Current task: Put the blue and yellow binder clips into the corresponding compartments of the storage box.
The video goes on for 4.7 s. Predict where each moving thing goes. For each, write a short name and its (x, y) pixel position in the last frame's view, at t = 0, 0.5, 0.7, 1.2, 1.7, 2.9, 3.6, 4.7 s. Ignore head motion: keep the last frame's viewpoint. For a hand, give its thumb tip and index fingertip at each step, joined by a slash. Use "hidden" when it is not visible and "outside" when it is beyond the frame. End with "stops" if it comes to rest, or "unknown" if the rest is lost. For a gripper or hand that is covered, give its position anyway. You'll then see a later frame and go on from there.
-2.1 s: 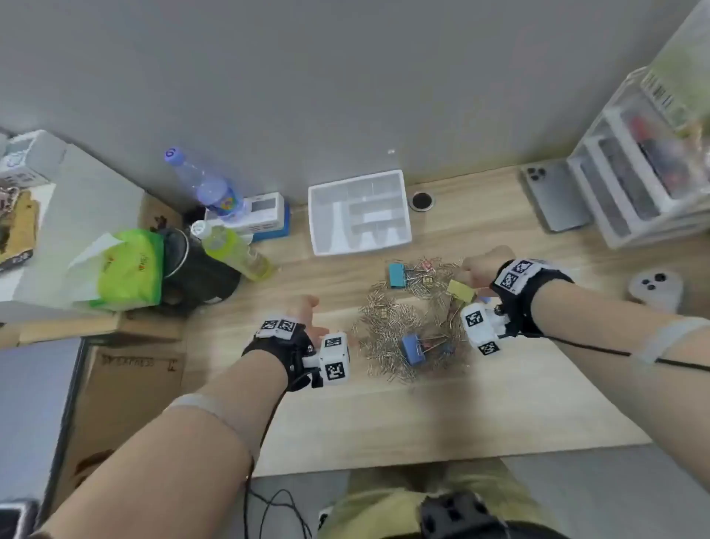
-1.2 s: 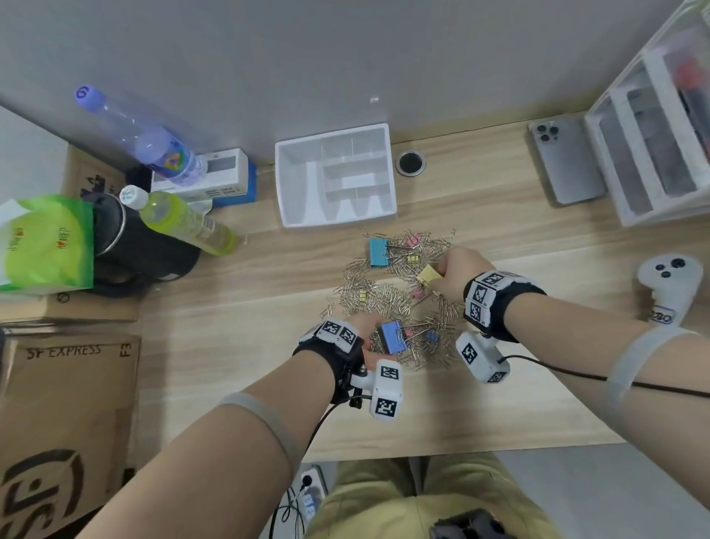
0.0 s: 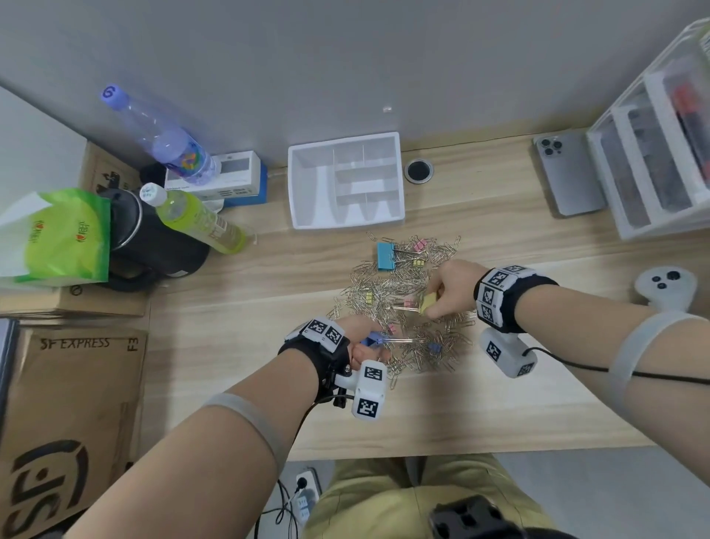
large blue binder clip: (376, 338) (378, 339) (374, 337) (377, 332) (365, 316) (348, 306) (328, 319) (330, 321)
large yellow binder clip: (428, 301) (428, 305) (424, 298) (421, 304) (394, 298) (352, 293) (327, 308) (329, 311)
large teal binder clip: (386, 256) (386, 256) (386, 256) (386, 256) (386, 256) (386, 256) (386, 256) (388, 289)
left hand: (375, 334)/(376, 349) (377, 326)/(381, 348) (378, 309)/(384, 346) (392, 329)/(386, 335) (370, 308)/(377, 315) (365, 290)/(365, 299) (331, 307)/(338, 306) (332, 309)/(342, 309)
right hand: (424, 316)/(440, 310) (418, 294)/(428, 317) (421, 285)/(413, 310) (408, 302)/(411, 305) (407, 315)/(379, 302) (370, 299)/(374, 288) (418, 265)/(408, 254) (418, 273)/(413, 274)

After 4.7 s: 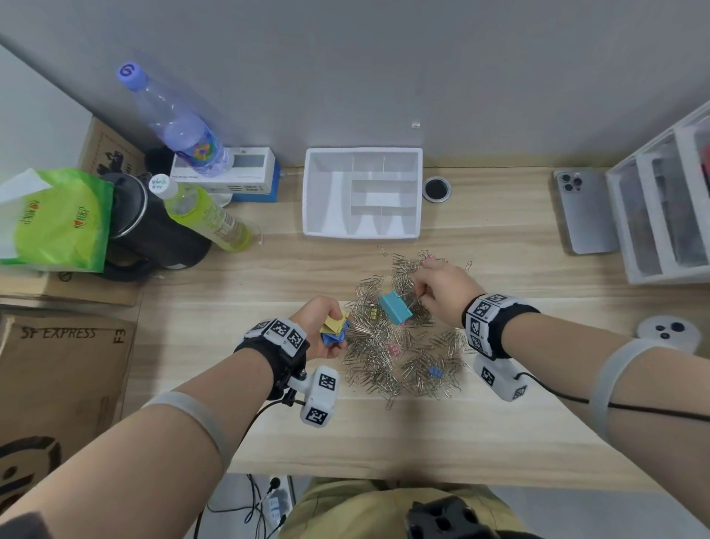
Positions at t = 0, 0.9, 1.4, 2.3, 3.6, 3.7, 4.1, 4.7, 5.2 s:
large blue binder clip: (334, 337) (335, 336) (348, 335) (347, 337) (343, 334) (342, 333) (339, 326) (338, 320) (332, 319)
large yellow binder clip: (334, 326) (337, 324) (352, 319) (349, 322) (347, 320) (346, 319) (343, 313) stops
large teal binder clip: (395, 308) (386, 304) (382, 312) (380, 319) (376, 321) (376, 321) (373, 314) (374, 309) (369, 308)
left hand: (337, 324)/(346, 324) (342, 324)/(352, 323) (357, 321)/(370, 324) (352, 325)/(368, 326) (349, 321)/(359, 320) (348, 319)/(358, 319) (345, 312)/(352, 311) (359, 312)/(367, 307) (358, 310)/(368, 307)
right hand: (428, 295)/(423, 297) (421, 312)/(406, 310) (400, 331)/(403, 326) (402, 337)/(404, 336) (401, 339)/(401, 344) (394, 338)/(397, 343) (396, 325)/(397, 337) (397, 316)/(398, 328) (390, 318)/(393, 328)

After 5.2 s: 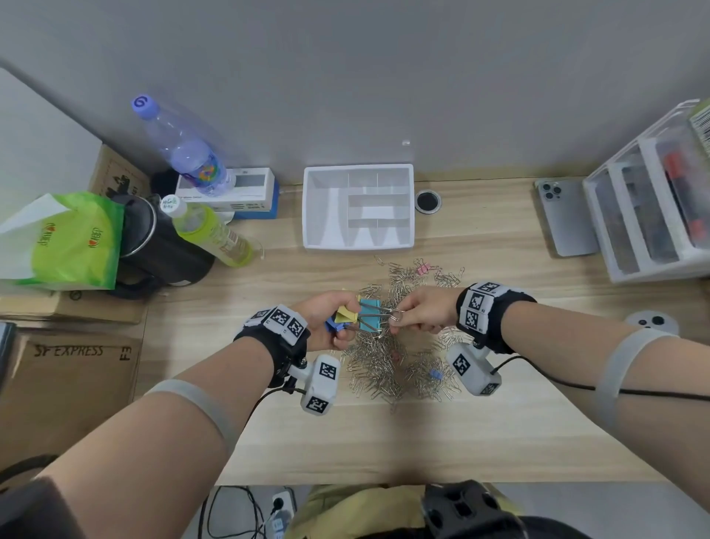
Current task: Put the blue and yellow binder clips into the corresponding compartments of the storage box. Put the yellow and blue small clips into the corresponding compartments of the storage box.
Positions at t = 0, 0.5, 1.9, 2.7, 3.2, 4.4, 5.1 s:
large blue binder clip: (335, 326) (331, 325) (335, 251) (343, 232) (345, 237) hidden (362, 215)
large yellow binder clip: (346, 317) (340, 315) (329, 245) (336, 224) (337, 230) (355, 201) (363, 203)
large teal binder clip: (369, 315) (364, 311) (390, 214) hidden hidden hidden (394, 211)
left hand: (360, 315)/(369, 314) (354, 313)/(363, 314) (338, 240)/(340, 238) (346, 211)/(360, 214) (347, 218)/(363, 221) (351, 212)/(365, 210) (337, 263)/(339, 267)
right hand: (390, 322)/(394, 333) (416, 328)/(400, 310) (400, 198)/(398, 182) (365, 205)/(364, 198) (363, 210)/(361, 204) (354, 196)/(363, 205) (426, 200)/(421, 198)

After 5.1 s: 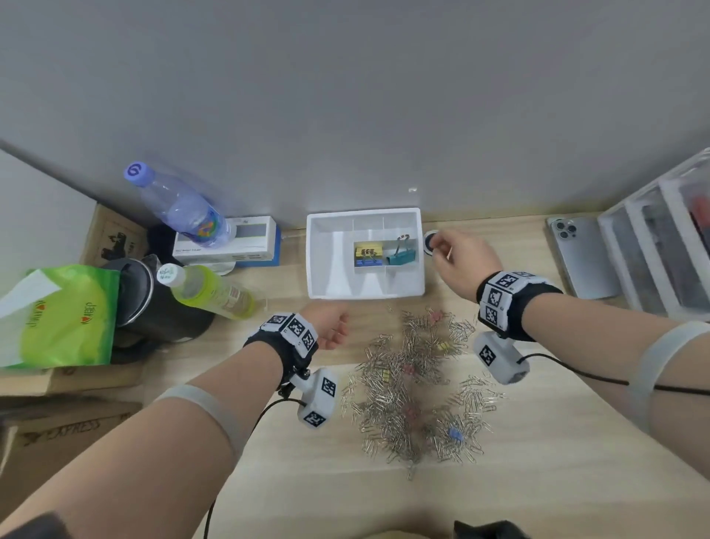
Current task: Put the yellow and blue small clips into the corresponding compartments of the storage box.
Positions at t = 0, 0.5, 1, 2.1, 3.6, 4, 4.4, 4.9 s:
small yellow clip: (444, 346) hidden hidden (451, 386) hidden hidden hidden hidden
small blue clip: (455, 435) (455, 435) (455, 435) (455, 435) hidden hidden hidden (445, 374)
small blue clip: (494, 365) (494, 365) (494, 365) hidden hidden (482, 386) (482, 383) (453, 390)
left hand: (345, 317)/(347, 322) (390, 381)/(386, 366) (397, 381)/(396, 375) (404, 378)/(401, 375) (470, 446)/(464, 426) (468, 440)/(461, 429) (458, 425)/(453, 425) (439, 369)/(437, 372)
right hand: (437, 252)/(431, 248) (430, 357)/(430, 351) (430, 398)/(426, 374) (442, 376)/(438, 385) (488, 370)/(484, 370) (487, 372)/(485, 372) (485, 370)/(483, 371) (471, 385)/(447, 390)

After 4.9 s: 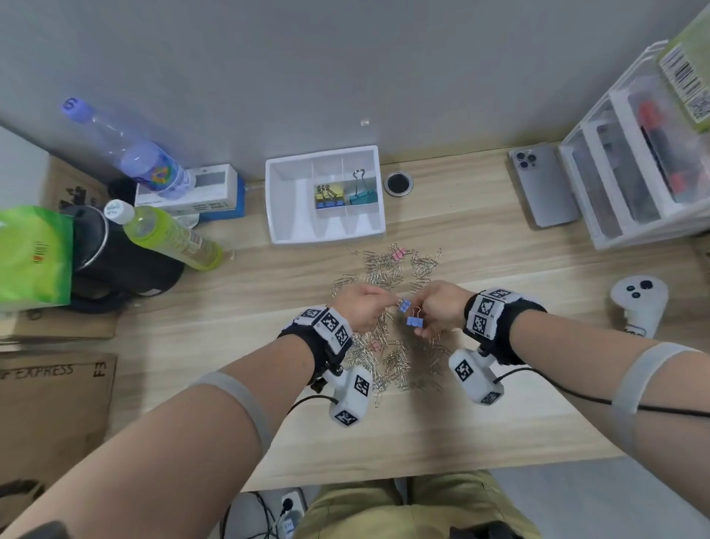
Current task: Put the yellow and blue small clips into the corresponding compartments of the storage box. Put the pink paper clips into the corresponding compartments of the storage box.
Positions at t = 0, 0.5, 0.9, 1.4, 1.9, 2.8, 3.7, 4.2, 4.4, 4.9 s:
small blue clip: (405, 304) hidden hidden hidden (354, 223) stops
small blue clip: (415, 321) (366, 284) (360, 255) (353, 223) (363, 226) stops
small pink clip: (369, 307) (369, 307) (369, 307) (369, 307) (369, 307) hidden hidden (349, 304) (366, 289) hidden
left hand: (396, 297)/(396, 301) (362, 269)/(359, 272) (319, 227)/(325, 220) (326, 229)/(333, 212) (320, 236)/(331, 231) (373, 302)/(376, 298) (336, 314)/(335, 329) (344, 315)/(355, 307) (361, 297)/(364, 285) (374, 284)/(375, 286)
right hand: (430, 312)/(407, 319) (364, 277)/(363, 277) (361, 215)/(357, 216) (361, 218)/(354, 220) (407, 228)/(400, 226) (388, 264)/(398, 269) (378, 350)/(368, 340) (385, 311)/(375, 315) (392, 313)/(374, 305) (377, 267)/(361, 283)

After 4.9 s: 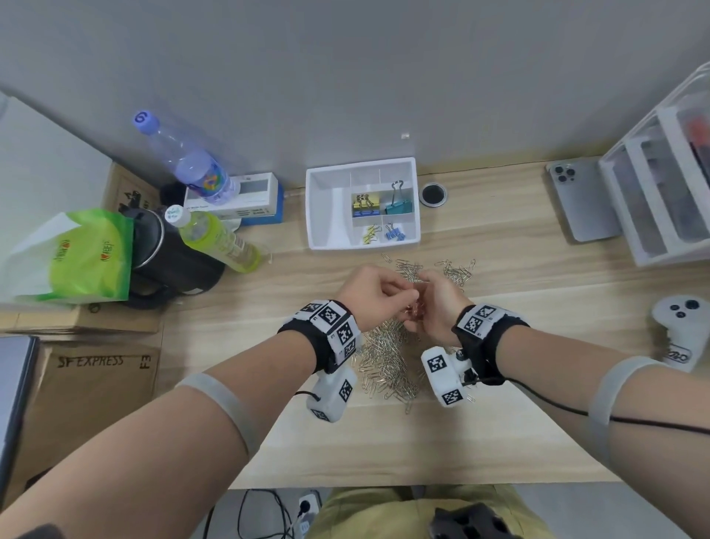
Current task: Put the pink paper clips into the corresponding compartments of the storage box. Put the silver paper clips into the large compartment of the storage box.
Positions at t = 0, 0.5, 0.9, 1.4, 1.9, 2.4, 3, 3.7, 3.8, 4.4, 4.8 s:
pile of silver paper clips: (396, 353) (396, 353) (396, 353) (396, 353) (396, 353) (396, 353) (417, 345) (411, 352) stops
left hand: (414, 293)/(414, 295) (354, 283)/(350, 297) (349, 280)/(348, 288) (347, 286)/(347, 293) (338, 284)/(333, 292) (367, 296)/(362, 266) (412, 304)/(404, 270) (388, 323)/(378, 287) (395, 323)/(388, 294) (392, 319)/(385, 288) (364, 319)/(346, 302)
right hand: (414, 276)/(398, 291) (420, 224)/(415, 214) (380, 159)/(374, 153) (355, 167)/(355, 167) (379, 162)/(372, 155) (475, 243)/(479, 233) (430, 308)/(414, 278) (411, 305)/(402, 280) (412, 317)/(400, 304) (421, 314)/(408, 292) (451, 312)/(453, 283)

